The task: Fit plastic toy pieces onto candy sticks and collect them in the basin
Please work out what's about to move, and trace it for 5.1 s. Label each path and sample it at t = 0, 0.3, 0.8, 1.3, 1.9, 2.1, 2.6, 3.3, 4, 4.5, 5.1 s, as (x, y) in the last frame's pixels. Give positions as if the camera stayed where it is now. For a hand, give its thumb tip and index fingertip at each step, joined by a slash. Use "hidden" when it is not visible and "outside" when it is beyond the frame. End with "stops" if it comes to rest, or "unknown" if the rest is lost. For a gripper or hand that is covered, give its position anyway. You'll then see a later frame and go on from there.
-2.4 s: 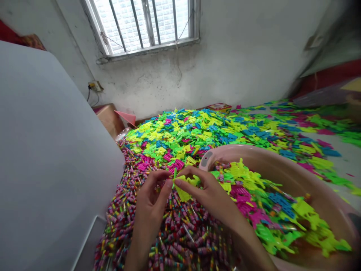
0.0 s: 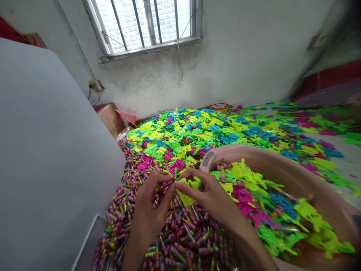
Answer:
yellow plastic toy piece: (186, 192) (185, 192) (186, 196) (190, 193) (191, 194) stops
striped candy stick: (168, 183) (166, 184) (165, 190) (169, 184) (170, 185) (170, 185) (171, 188) hidden hidden hidden (170, 186)
left hand: (173, 185)/(174, 182) (171, 186)/(172, 184) (172, 190)/(170, 187) (173, 186)/(174, 177) (172, 188)/(177, 181) (173, 189)/(177, 183) (172, 191)/(179, 183) (188, 209)/(181, 184) (189, 210)/(180, 186) (189, 206)/(183, 190) (170, 189)/(176, 183)

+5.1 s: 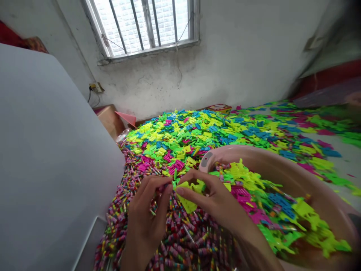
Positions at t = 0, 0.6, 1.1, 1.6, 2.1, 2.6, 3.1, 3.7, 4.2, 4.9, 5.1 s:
yellow plastic toy piece: (189, 196) (188, 197) (181, 196) (183, 195) (189, 192) (188, 193) (191, 189) (201, 180) (238, 179) stops
left hand: (169, 189)/(174, 183) (169, 192)/(174, 189) (168, 193)/(173, 191) (182, 195)/(177, 178) (194, 200)/(180, 182) (194, 201)/(182, 189) (196, 198)/(182, 183) (198, 196)/(189, 179) (190, 208)/(185, 200) (185, 194)/(185, 195) (184, 189)/(184, 192)
right hand: (177, 187)/(178, 187) (174, 187)/(176, 189) (171, 186)/(174, 190) (176, 181)/(177, 185) (177, 180)/(179, 184) (178, 178)/(180, 183) (180, 175)/(183, 180) (193, 170)/(195, 174) (215, 161)/(218, 162) (186, 175)/(183, 173) (189, 170)/(187, 169)

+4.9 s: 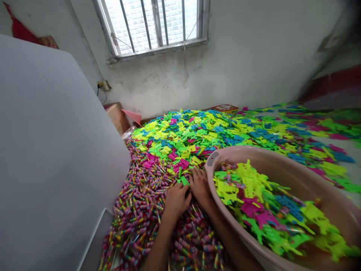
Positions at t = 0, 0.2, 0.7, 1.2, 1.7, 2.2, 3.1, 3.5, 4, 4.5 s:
green plastic toy piece: hidden hidden (181, 167) (186, 174) (191, 175) (188, 179) (194, 181) (194, 182) stops
striped candy stick: hidden hidden (165, 174) (162, 173) (173, 179) (174, 179) stops
left hand: (189, 192)/(190, 193) (189, 187)/(188, 191) (171, 168)/(168, 165) (167, 172)/(158, 169) (177, 177)/(179, 172) (179, 177)/(179, 174) (181, 178)/(181, 175) (179, 177)/(179, 177) (182, 179)/(179, 177) (178, 183)/(179, 182)
right hand: (191, 174)/(188, 171) (194, 169)/(192, 168) (177, 169)/(181, 164) (176, 180)/(180, 175) (180, 178)/(180, 176) (186, 175)/(178, 175) (182, 180)/(185, 179) (182, 183)/(183, 179) (180, 186)/(182, 182) (179, 185)/(181, 183)

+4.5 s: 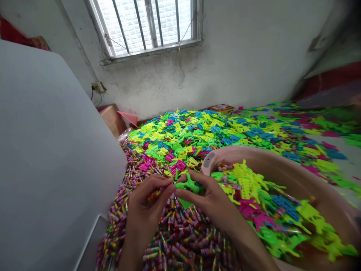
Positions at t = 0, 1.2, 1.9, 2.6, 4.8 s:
green plastic toy piece: (188, 187) (193, 188) (193, 188) (194, 184) (198, 194)
left hand: (172, 187)/(173, 186) (198, 201)/(182, 178) (194, 199)/(185, 186) (195, 192)/(185, 180) (191, 202)/(192, 198)
right hand: (174, 189)/(176, 187) (181, 179)/(182, 181) (180, 180)/(183, 184) (183, 174)/(185, 178) (186, 181)/(188, 173)

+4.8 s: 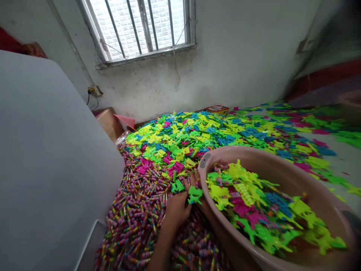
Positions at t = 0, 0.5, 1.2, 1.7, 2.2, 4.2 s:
right hand: (183, 182)/(185, 174) (176, 173)/(172, 172) (214, 166)/(213, 163) (202, 180)/(191, 183) (199, 188)/(197, 179) (186, 170)/(177, 169)

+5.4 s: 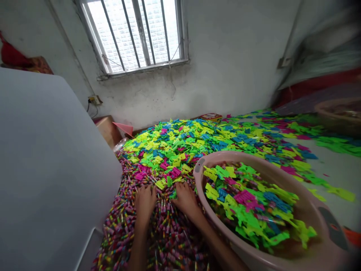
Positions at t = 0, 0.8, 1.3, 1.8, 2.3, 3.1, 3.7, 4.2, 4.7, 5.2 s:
green plastic toy piece: (174, 194) (174, 176) (177, 181) (185, 175) (180, 184) (181, 185) (179, 187) (183, 183) (184, 183) (180, 184)
striped candy stick: hidden (164, 171) (155, 176) (169, 174) (167, 180) (167, 182) (165, 184) (168, 181) hidden hidden
left hand: (154, 187)/(155, 186) (168, 174)/(171, 164) (159, 175)/(153, 176) (169, 180)/(169, 170) (169, 179)/(168, 178) (169, 183)/(170, 182) (167, 187)/(168, 185) (173, 183)/(173, 177) (183, 193)/(175, 178) (181, 195)/(173, 179)
right hand: (172, 199)/(172, 189) (179, 173)/(177, 162) (174, 178)/(178, 161) (178, 177)/(184, 162) (170, 187)/(174, 178) (172, 184)/(174, 181) (171, 182)/(172, 182) (176, 176)/(176, 175) (175, 176)/(176, 175) (173, 180)/(174, 178)

